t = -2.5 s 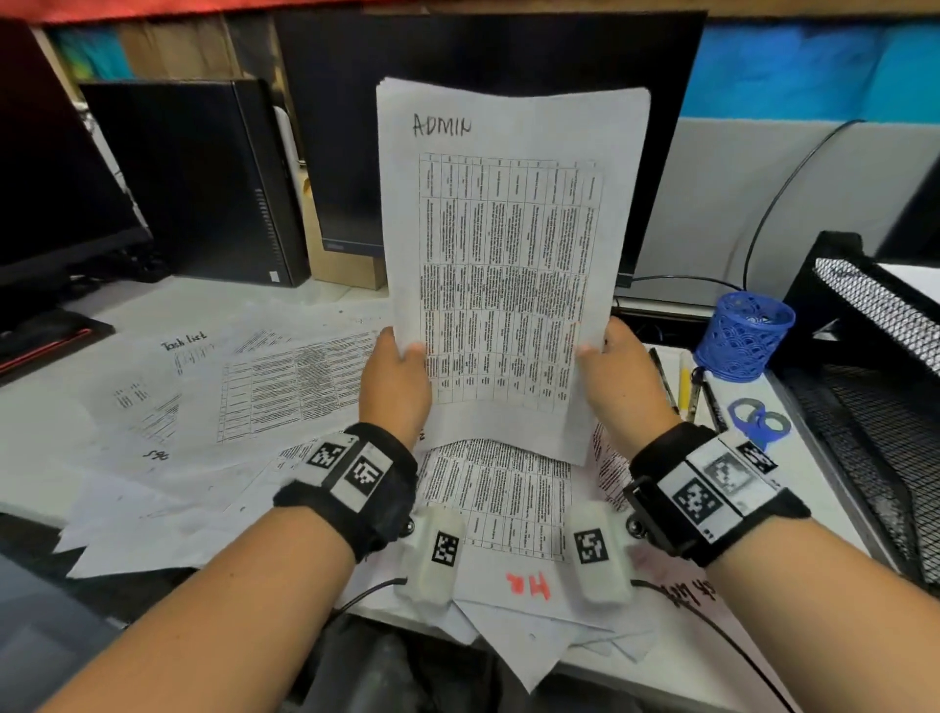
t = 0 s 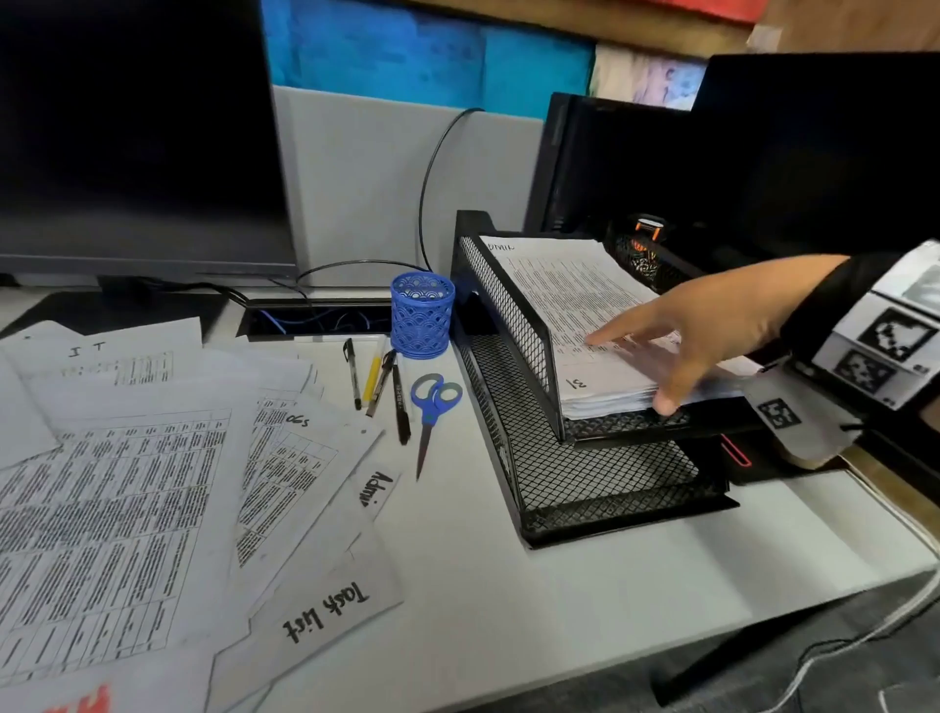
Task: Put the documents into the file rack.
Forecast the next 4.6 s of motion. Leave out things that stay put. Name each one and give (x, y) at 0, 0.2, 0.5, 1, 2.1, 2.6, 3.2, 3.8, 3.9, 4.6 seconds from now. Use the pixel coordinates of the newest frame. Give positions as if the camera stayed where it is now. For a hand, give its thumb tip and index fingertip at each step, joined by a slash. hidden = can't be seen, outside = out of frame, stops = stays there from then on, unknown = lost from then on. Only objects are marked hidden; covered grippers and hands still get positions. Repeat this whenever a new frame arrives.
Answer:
stack of printed table sheets: (18, 419) (18, 419) (18, 419) (18, 419) outside (100, 499) outside outside outside outside

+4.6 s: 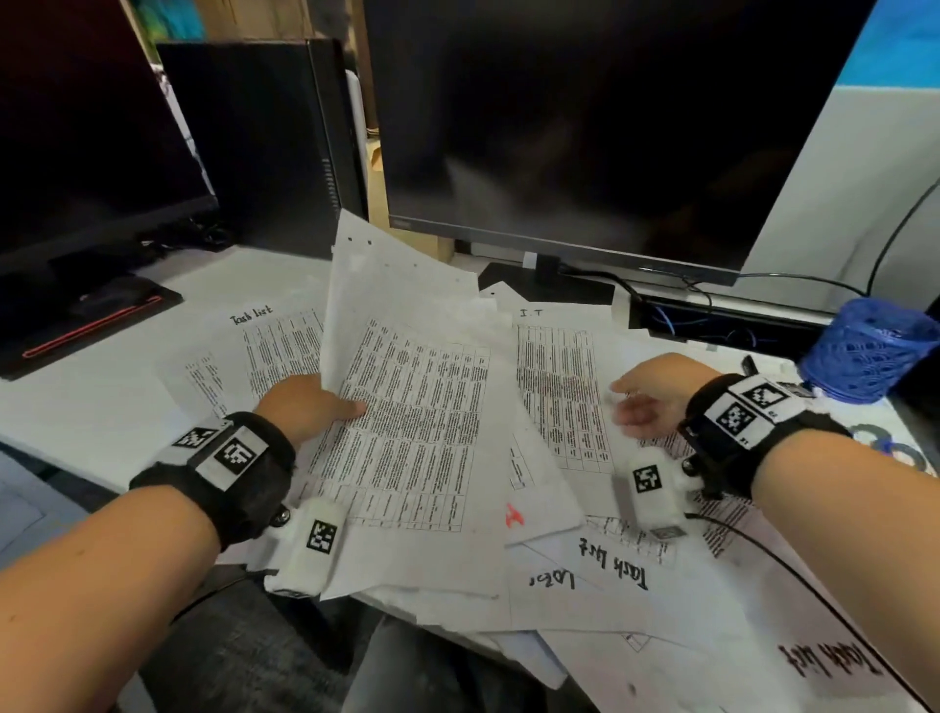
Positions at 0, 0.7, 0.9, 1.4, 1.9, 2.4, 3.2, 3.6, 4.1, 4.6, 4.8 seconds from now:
stack of printed table sheets: (416, 423) (428, 438) (428, 443) (465, 453) (408, 426) (364, 368) (521, 314) (533, 329) (575, 278) (586, 267) (579, 264)
left hand: (368, 405)/(331, 399) (378, 418)/(345, 409) (378, 422)/(345, 410) (408, 422)/(381, 413) (347, 423)/(293, 392) (296, 366)/(297, 346) (445, 283)/(457, 273) (464, 275)/(456, 256) (484, 233)/(487, 205) (531, 231)/(505, 205) (517, 243)/(481, 210)
right hand: (614, 396)/(615, 398) (573, 412)/(612, 395) (581, 411)/(616, 400) (613, 409)/(624, 409) (568, 412)/(580, 413) (651, 396)/(650, 392) (676, 341)/(660, 331) (696, 344)/(679, 330) (721, 279)/(718, 258) (772, 186)/(759, 172) outside

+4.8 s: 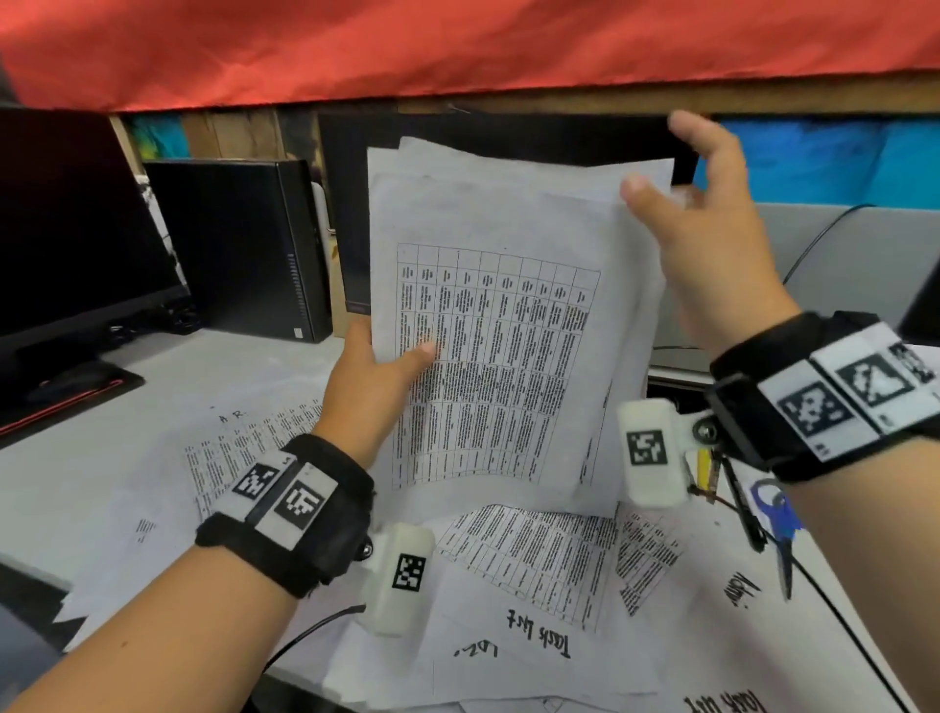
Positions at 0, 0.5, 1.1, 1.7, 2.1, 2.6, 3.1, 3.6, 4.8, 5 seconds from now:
stack of printed table sheets: (499, 345) (497, 345) (506, 388) (533, 346) (525, 343) (525, 331) (540, 352) (527, 336) (533, 377) (541, 379)
left hand: (430, 334)/(402, 307) (429, 320)/(417, 299) (434, 320)/(432, 305) (460, 311)/(436, 288) (464, 316)/(445, 296) (447, 315)/(448, 291) (460, 339)/(439, 316) (428, 351)/(439, 347) (444, 404)/(457, 382) (456, 404)/(467, 378)
right hand: (635, 171)/(665, 123) (629, 163)/(616, 169) (602, 332)/(616, 312) (627, 299)/(667, 268) (632, 206)/(626, 169) (641, 307)/(638, 298) (606, 374)/(627, 348) (613, 385)/(614, 370) (631, 444)/(620, 428) (645, 468)/(630, 448)

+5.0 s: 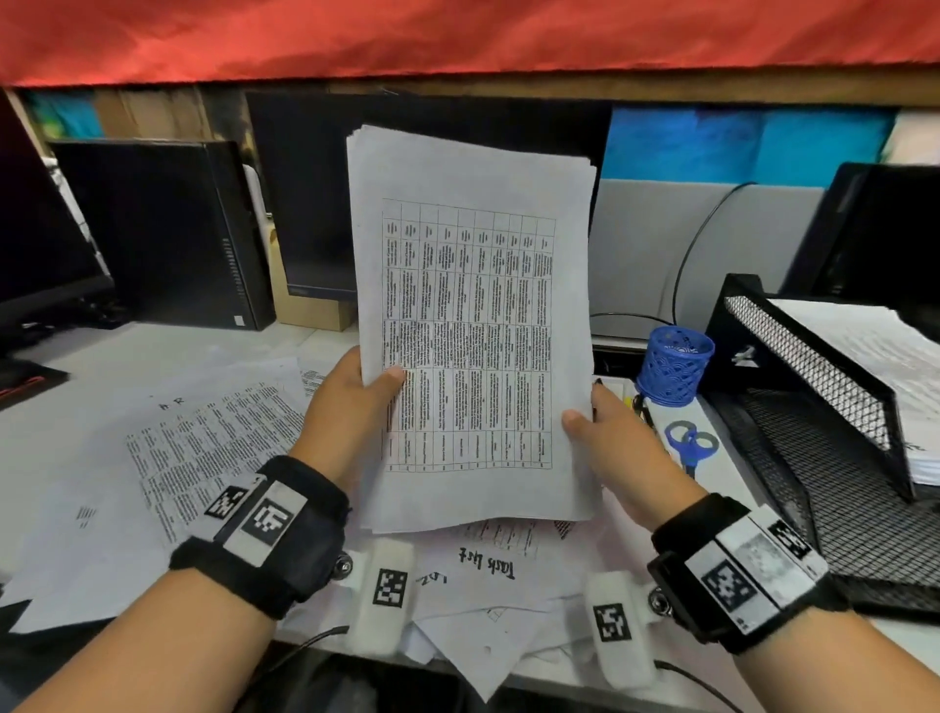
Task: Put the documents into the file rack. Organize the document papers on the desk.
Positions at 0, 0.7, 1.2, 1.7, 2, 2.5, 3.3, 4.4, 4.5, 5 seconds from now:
stack of printed table sheets: (473, 335) hidden hidden hidden hidden hidden (810, 315) hidden hidden hidden
bunch of papers marked Task list and IT: (492, 544) (492, 544) (492, 544) (492, 544) (492, 544) (492, 544) (492, 544) (447, 474) (455, 467) (531, 402)

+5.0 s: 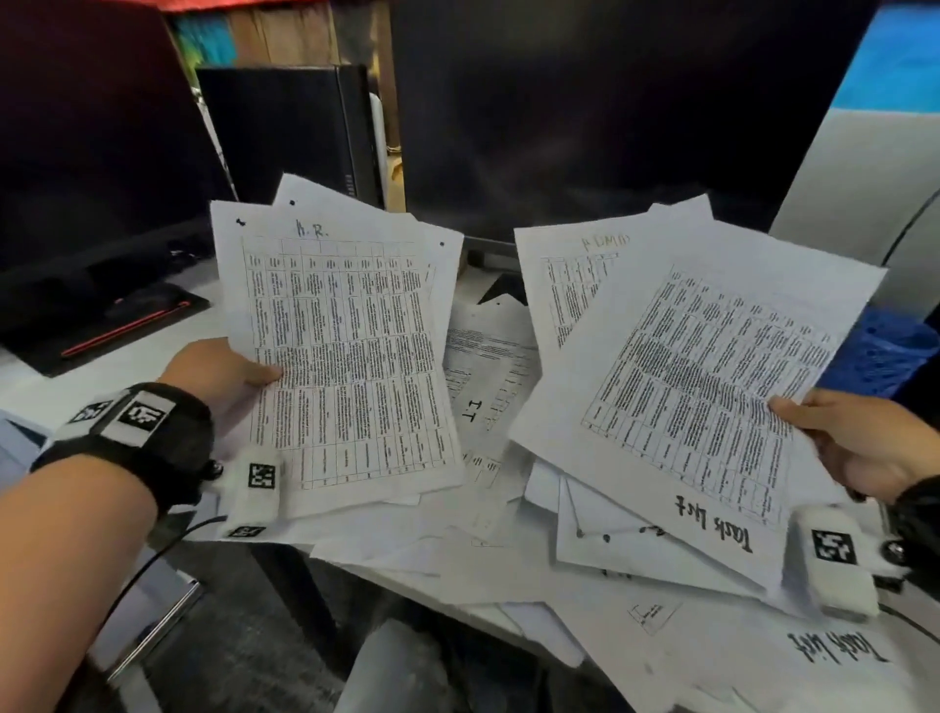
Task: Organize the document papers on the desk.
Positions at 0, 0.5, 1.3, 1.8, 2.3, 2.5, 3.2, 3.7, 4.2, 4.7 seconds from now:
bunch of papers marked Task list and IT: (705, 390) (572, 375) (628, 420) (619, 442) (622, 443) (622, 443) (619, 448) (631, 438) (530, 358) (550, 365)
left hand: (282, 369)/(267, 371) (432, 374)/(432, 372) (446, 448)/(438, 413) (419, 440)/(414, 440) (390, 391)/(364, 393) (347, 363)/(337, 367) (325, 366)/(316, 375) (192, 275)/(208, 294) (329, 325)/(318, 326) (449, 355)/(439, 331)
right hand: (759, 402)/(775, 413) (656, 391)/(637, 382) (682, 434)/(681, 423) (688, 450)/(677, 443) (682, 453)/(679, 442) (682, 452)/(679, 444) (683, 450)/(673, 436) (690, 451)/(693, 445) (682, 418)/(666, 402) (687, 408)/(673, 382)

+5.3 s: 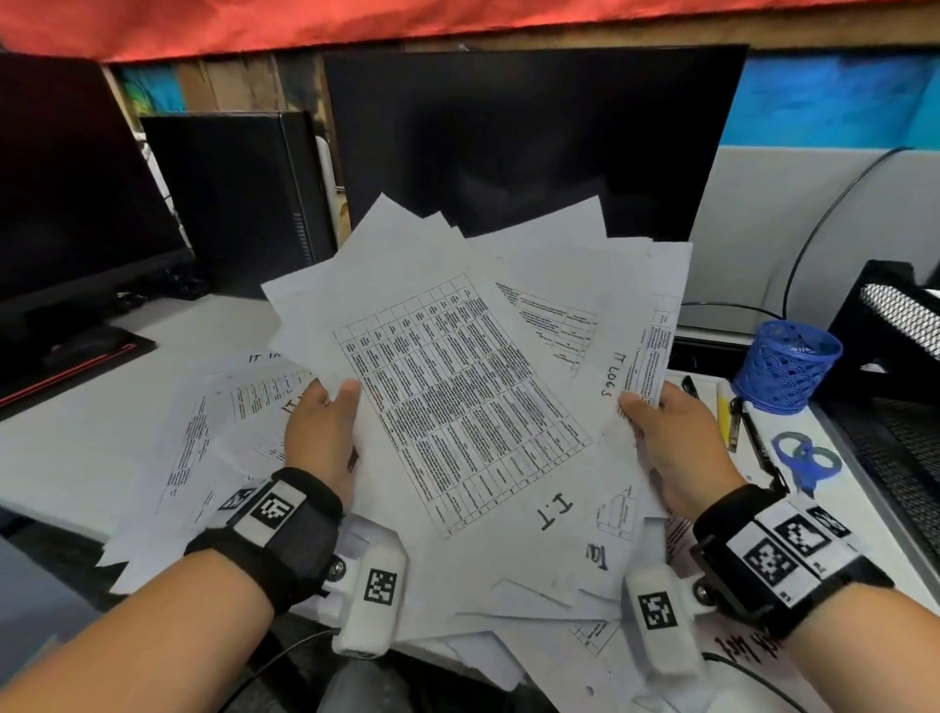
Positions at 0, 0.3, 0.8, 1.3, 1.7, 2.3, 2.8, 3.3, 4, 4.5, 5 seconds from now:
bunch of papers marked Task list and IT: (485, 404) (474, 412) (469, 426) (473, 402) (494, 347) (536, 428) (515, 361) (519, 343) (550, 309) (536, 300) (532, 297)
left hand: (354, 376)/(368, 384) (333, 375)/(353, 379) (300, 368)/(317, 386) (249, 331)/(249, 340) (277, 191)/(279, 226) (446, 340)/(433, 316) (406, 307)/(419, 306) (418, 278)/(387, 232) (448, 245)/(429, 198) (459, 278)/(411, 236) (441, 282)/(444, 266)
right hand: (622, 388)/(610, 373) (631, 389)/(621, 379) (641, 356)/(625, 353) (684, 379)/(672, 364) (699, 366)/(685, 350) (658, 362)/(640, 348) (640, 391)/(618, 377) (649, 320)/(633, 311) (655, 271)/(659, 248) (669, 139)/(735, 18) (689, 118)/(679, 93)

